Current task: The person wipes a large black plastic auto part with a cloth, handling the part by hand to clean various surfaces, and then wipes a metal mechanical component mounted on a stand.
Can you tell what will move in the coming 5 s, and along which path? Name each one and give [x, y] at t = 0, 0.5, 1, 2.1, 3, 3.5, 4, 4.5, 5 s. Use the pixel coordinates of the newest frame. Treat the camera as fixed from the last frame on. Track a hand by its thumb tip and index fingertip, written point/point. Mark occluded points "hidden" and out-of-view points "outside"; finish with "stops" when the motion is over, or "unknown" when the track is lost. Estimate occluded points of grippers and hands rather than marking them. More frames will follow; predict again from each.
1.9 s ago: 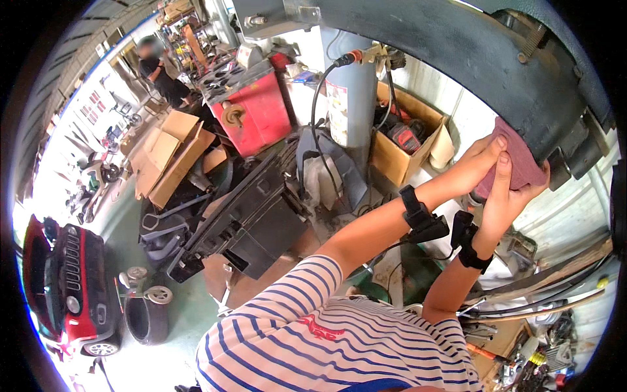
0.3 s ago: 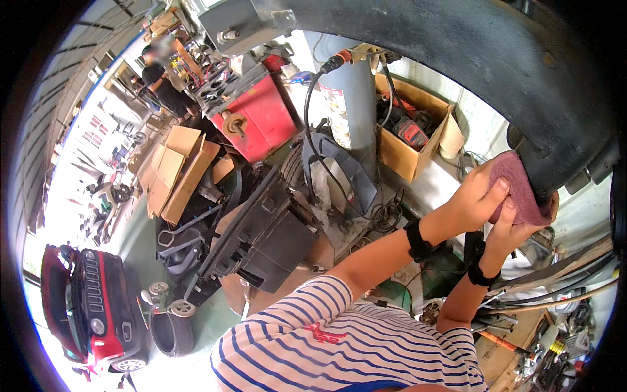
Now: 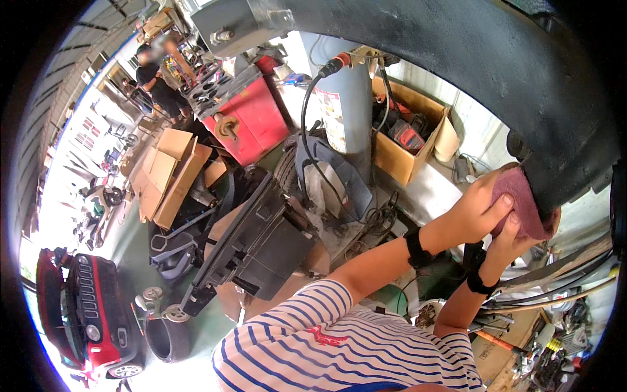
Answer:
maroon cleaning cloth: [521, 203] [520, 209] [498, 226] [493, 231] [498, 251] [445, 287] [380, 261] [347, 282] [334, 284]
left hand: [510, 198]/[519, 179] [503, 200]/[516, 177] [495, 217]/[505, 188] [478, 213]/[490, 188] [463, 205]/[482, 184] [430, 262]/[436, 249] [380, 262]/[392, 264] [347, 282]/[346, 274] [338, 289]/[333, 267]
right hand: [513, 206]/[556, 203] [519, 219]/[550, 213] [495, 213]/[537, 205] [507, 249]/[526, 232] [509, 264]/[526, 240] [451, 292]/[460, 273] [388, 278]/[379, 257] [365, 287]/[357, 276] [343, 298]/[344, 292]

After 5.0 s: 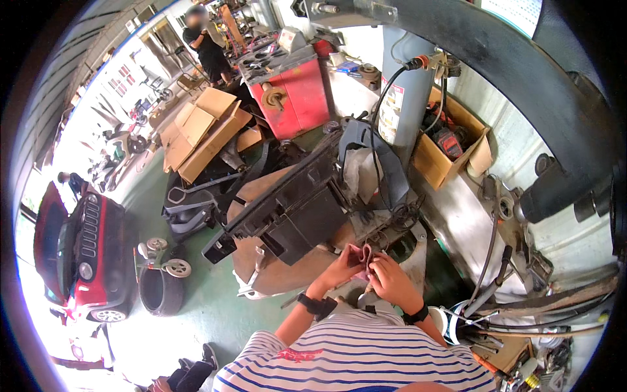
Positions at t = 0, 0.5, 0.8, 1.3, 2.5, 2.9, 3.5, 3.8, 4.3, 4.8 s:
maroon cleaning cloth: [362, 261] [360, 288] [337, 279] [296, 289] [268, 210] [270, 209] [299, 231] [305, 247] [282, 178] [294, 205]
left hand: [363, 267]/[362, 246] [352, 285]/[356, 276] [318, 276]/[315, 272] [279, 288]/[278, 284] [267, 214]/[245, 196] [271, 224]/[259, 206] [309, 262]/[303, 254] [315, 273]/[308, 262] [289, 209]/[277, 196] [306, 219]/[296, 201]
right hand: [370, 274]/[374, 268] [362, 290]/[364, 283] [350, 288]/[354, 278] [311, 279]/[299, 265] [273, 207]/[257, 191] [281, 210]/[264, 199] [309, 236]/[299, 224] [319, 253]/[310, 241] [302, 191]/[296, 181] [304, 221]/[298, 209]

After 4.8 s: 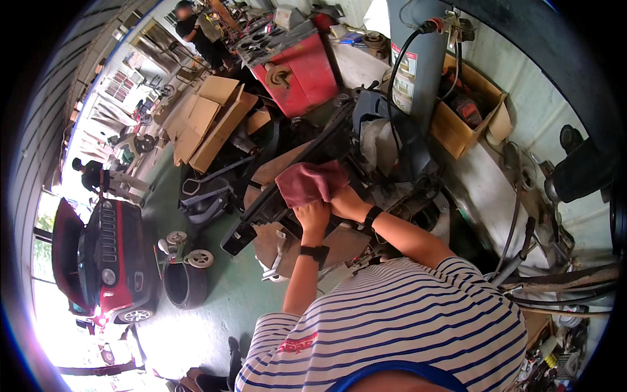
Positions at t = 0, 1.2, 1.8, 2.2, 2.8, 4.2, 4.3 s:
maroon cleaning cloth: [312, 182] [350, 211] [345, 198] [307, 147] [316, 142] [317, 142] [318, 148]
left hand: [326, 195]/[314, 178] [348, 222]/[348, 207] [346, 216]/[341, 200] [313, 154]/[302, 150] [313, 153]/[301, 150] [321, 157]/[313, 147] [325, 162]/[315, 151]
right hand: [324, 198]/[316, 186] [364, 226]/[359, 218] [355, 210]/[350, 192] [320, 152]/[313, 144] [315, 146]/[314, 145] [323, 166]/[320, 142] [328, 171]/[325, 149]

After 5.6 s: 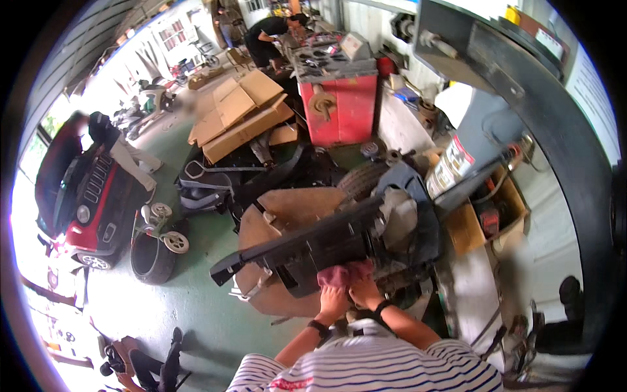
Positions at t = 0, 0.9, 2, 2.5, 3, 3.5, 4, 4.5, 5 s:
maroon cleaning cloth: [345, 273] [351, 239] [242, 253] [239, 254] [299, 290] [360, 307] [340, 297] [326, 227] [331, 223]
left hand: [347, 290]/[346, 277] [353, 258]/[342, 235] [269, 288]/[252, 269] [311, 293]/[310, 274] [300, 293]/[300, 280] [354, 302]/[367, 299] [329, 289]/[338, 282] [298, 227]/[291, 206] [314, 232]/[310, 215]
right hand: [347, 286]/[344, 269] [357, 253]/[357, 242] [252, 258]/[240, 244] [252, 243]/[239, 235] [310, 298]/[297, 286] [366, 303]/[365, 290] [380, 284]/[381, 280] [323, 215]/[332, 197] [326, 232]/[333, 209]

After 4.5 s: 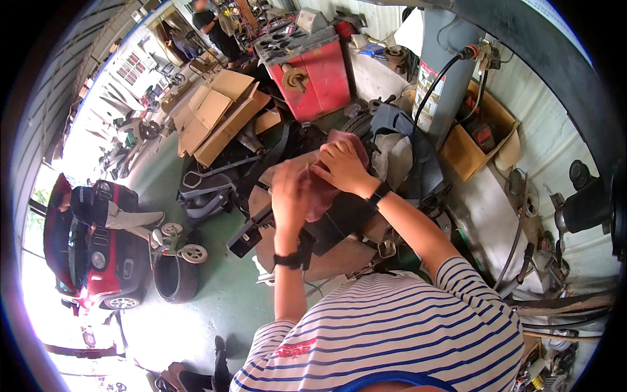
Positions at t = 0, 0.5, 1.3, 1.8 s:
maroon cleaning cloth: [325, 174] [330, 172] [341, 197] [336, 226]
left hand: [299, 183]/[288, 164] [317, 185]/[308, 170] [339, 226]/[338, 206] [335, 264]/[330, 246]
right hand: [319, 164]/[322, 145] [327, 183]/[328, 159] [340, 223]/[335, 198] [347, 249]/[331, 237]

